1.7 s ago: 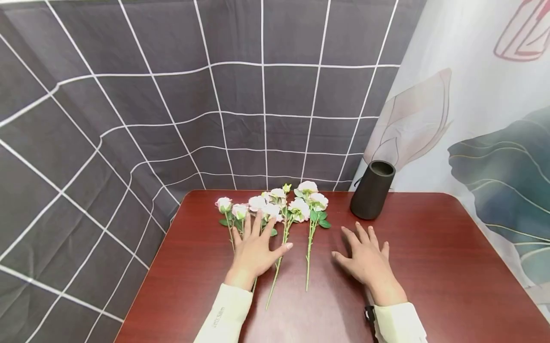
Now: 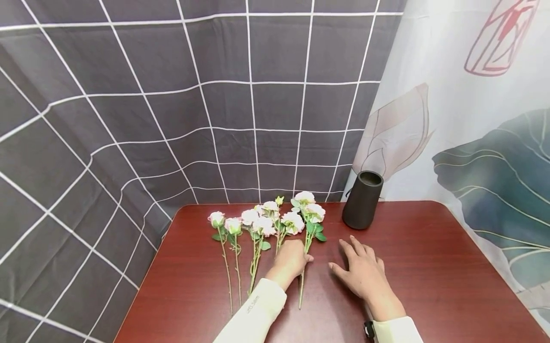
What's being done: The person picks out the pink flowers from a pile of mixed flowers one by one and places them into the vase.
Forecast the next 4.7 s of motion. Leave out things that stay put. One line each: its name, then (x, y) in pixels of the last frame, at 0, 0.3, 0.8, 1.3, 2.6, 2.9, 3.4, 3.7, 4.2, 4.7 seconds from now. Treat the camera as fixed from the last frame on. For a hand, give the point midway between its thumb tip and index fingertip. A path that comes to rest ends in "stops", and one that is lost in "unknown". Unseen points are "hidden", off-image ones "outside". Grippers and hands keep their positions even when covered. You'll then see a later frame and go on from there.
pale pink two-bloom leafy flower stem: (309, 229) (318, 219) (316, 207) (320, 214) (363, 178) (420, 131) (427, 123) (413, 140) (406, 154) (394, 157)
left hand: (313, 263) (316, 255) (315, 254) (314, 257) (319, 272) (318, 278) (313, 277) (311, 280) (308, 276) (307, 276)
right hand: (339, 254) (339, 246) (319, 239) (315, 237) (356, 197) (401, 147) (412, 133) (402, 150) (397, 163) (390, 168)

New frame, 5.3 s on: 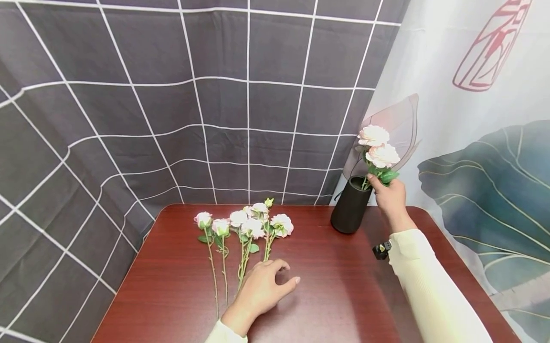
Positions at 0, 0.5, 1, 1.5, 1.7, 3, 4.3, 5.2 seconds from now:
pink two-bloom flower stem with bud: (271, 233) (271, 233) (271, 233) (271, 233) (271, 233) (271, 234) (283, 222) (303, 216)
left hand: (298, 277) (296, 278) (295, 279) (294, 280) (289, 277) (273, 264) (282, 258) (296, 263)
right hand: (377, 175) (376, 168) (374, 167) (378, 169) (386, 169) (306, 262) (299, 256) (299, 244)

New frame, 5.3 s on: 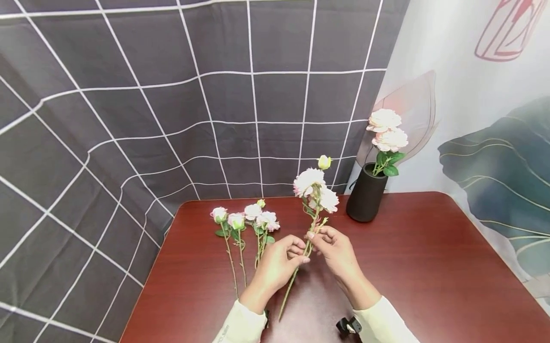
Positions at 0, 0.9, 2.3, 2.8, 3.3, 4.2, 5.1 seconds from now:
pink two-bloom flower stem with bud: (316, 209) (332, 212) (447, 120) (454, 99) (413, 118) (381, 141) (370, 151)
left hand: (310, 255) (309, 256) (304, 262) (302, 264) (301, 267) (301, 272) (301, 273)
right hand: (312, 235) (317, 233) (417, 135) (430, 115) (402, 131) (385, 150) (383, 161)

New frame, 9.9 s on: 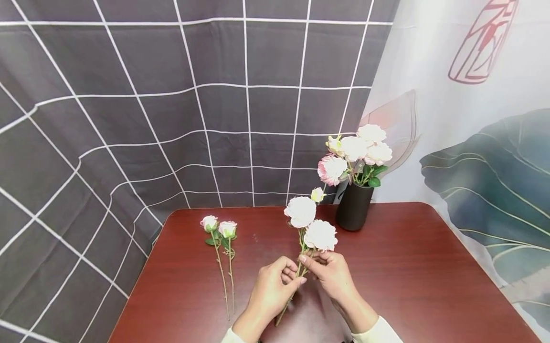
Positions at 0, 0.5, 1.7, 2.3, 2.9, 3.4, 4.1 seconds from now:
pale pink two-bloom flower stem with bud: (308, 242) (368, 199) (396, 147) (393, 146) (384, 146) (377, 160) hidden
right hand: (304, 259) (361, 217) (393, 158) (392, 159) (387, 161) (384, 170) unknown

